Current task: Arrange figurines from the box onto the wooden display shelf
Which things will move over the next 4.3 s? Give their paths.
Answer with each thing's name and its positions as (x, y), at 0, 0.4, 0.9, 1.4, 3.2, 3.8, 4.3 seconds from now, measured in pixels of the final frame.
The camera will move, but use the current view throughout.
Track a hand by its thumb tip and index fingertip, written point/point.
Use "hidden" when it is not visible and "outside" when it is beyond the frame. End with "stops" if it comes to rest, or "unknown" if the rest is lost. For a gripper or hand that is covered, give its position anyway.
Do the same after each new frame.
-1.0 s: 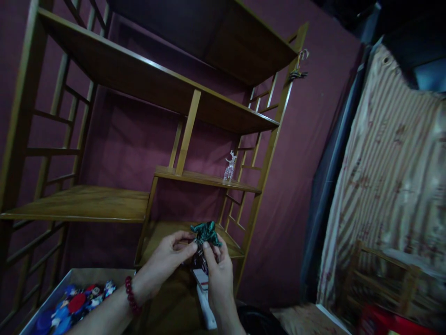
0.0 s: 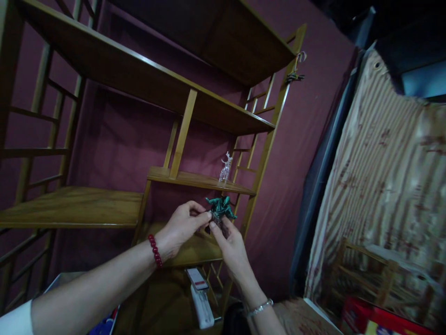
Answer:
green and bronze monster figurine: (220, 210) (227, 191) (231, 172) (225, 166) (205, 161) (203, 163) (203, 164)
left hand: (213, 213)/(206, 212) (222, 196)/(215, 195) (227, 177)/(221, 177) (221, 169)/(219, 168) (203, 165)/(200, 163) unknown
right hand: (212, 222)/(210, 215) (220, 204)/(217, 201) (224, 183)/(221, 178) (220, 176)/(219, 173) (206, 168)/(205, 163) (206, 170)/(203, 165) (206, 171)/(204, 168)

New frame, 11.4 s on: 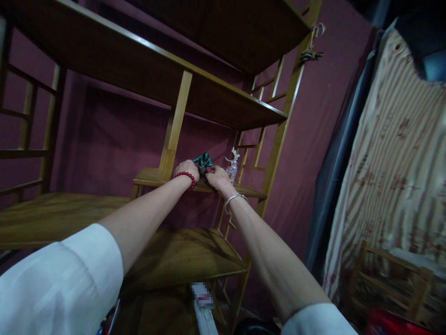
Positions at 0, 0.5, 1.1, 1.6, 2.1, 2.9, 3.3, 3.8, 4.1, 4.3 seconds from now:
left hand: (200, 172)/(192, 170) (196, 173)/(192, 173) (202, 182)/(196, 186) (193, 191)/(196, 189) (182, 243)/(194, 237) outside outside outside outside outside
right hand: (207, 175)/(210, 168) (208, 175)/(211, 169) (211, 176)/(212, 169) (217, 183)/(213, 175) (203, 246)/(192, 237) outside outside outside outside outside

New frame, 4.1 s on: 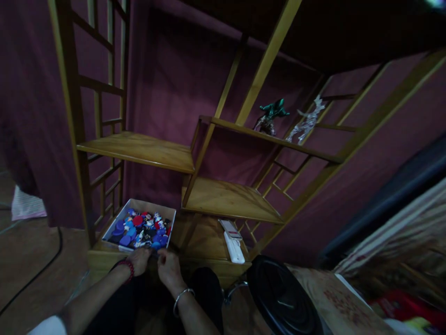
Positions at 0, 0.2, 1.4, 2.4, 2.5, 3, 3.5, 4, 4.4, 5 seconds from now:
left hand: (146, 262)/(156, 255) (149, 255)/(156, 254) (142, 236)/(148, 228) (146, 233)/(145, 231) (145, 232)/(145, 229) (140, 236)/(145, 231) (145, 235)/(148, 233) (143, 236)/(145, 226) (144, 236)/(144, 222) (142, 235)/(143, 220)
right hand: (163, 257)/(156, 251) (161, 255)/(153, 247) (161, 249)/(156, 240) (153, 241)/(152, 235) (153, 240)/(153, 231) (150, 240)/(149, 230) (150, 239)/(148, 233) (150, 237)/(147, 233) (149, 237)/(152, 226) (153, 226)/(151, 221)

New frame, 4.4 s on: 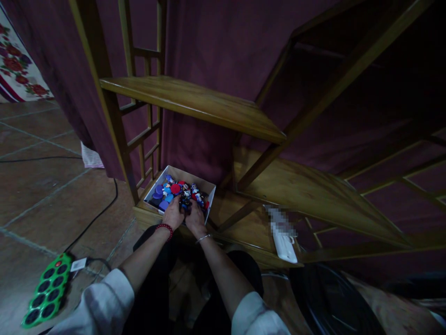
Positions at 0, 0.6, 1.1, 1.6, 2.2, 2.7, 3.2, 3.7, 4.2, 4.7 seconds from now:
left hand: (181, 209)/(182, 195) (180, 208)/(181, 192) (180, 204)/(185, 198) (177, 196)/(174, 181) (173, 194)/(170, 189) (178, 207)/(181, 200) (177, 202)/(180, 200) (172, 196)/(174, 192) stops
right hand: (186, 211)/(190, 200) (190, 201)/(189, 195) (186, 197)/(184, 188) (186, 202)/(187, 193) (187, 200)/(187, 196) (187, 200)/(187, 196) (187, 193)/(184, 187) (175, 187)/(173, 179) stops

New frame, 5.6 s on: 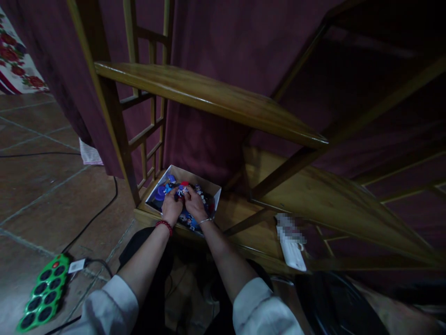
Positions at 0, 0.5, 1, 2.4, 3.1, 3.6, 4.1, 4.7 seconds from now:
left hand: (179, 198)/(178, 188) (181, 201)/(181, 197) (180, 202)/(175, 200) (185, 201)/(183, 198) (187, 203)/(185, 201) (182, 203)/(179, 199) stops
right hand: (186, 193)/(183, 187) (193, 203)/(190, 198) (196, 217)/(192, 211) (209, 252)/(198, 236) unknown

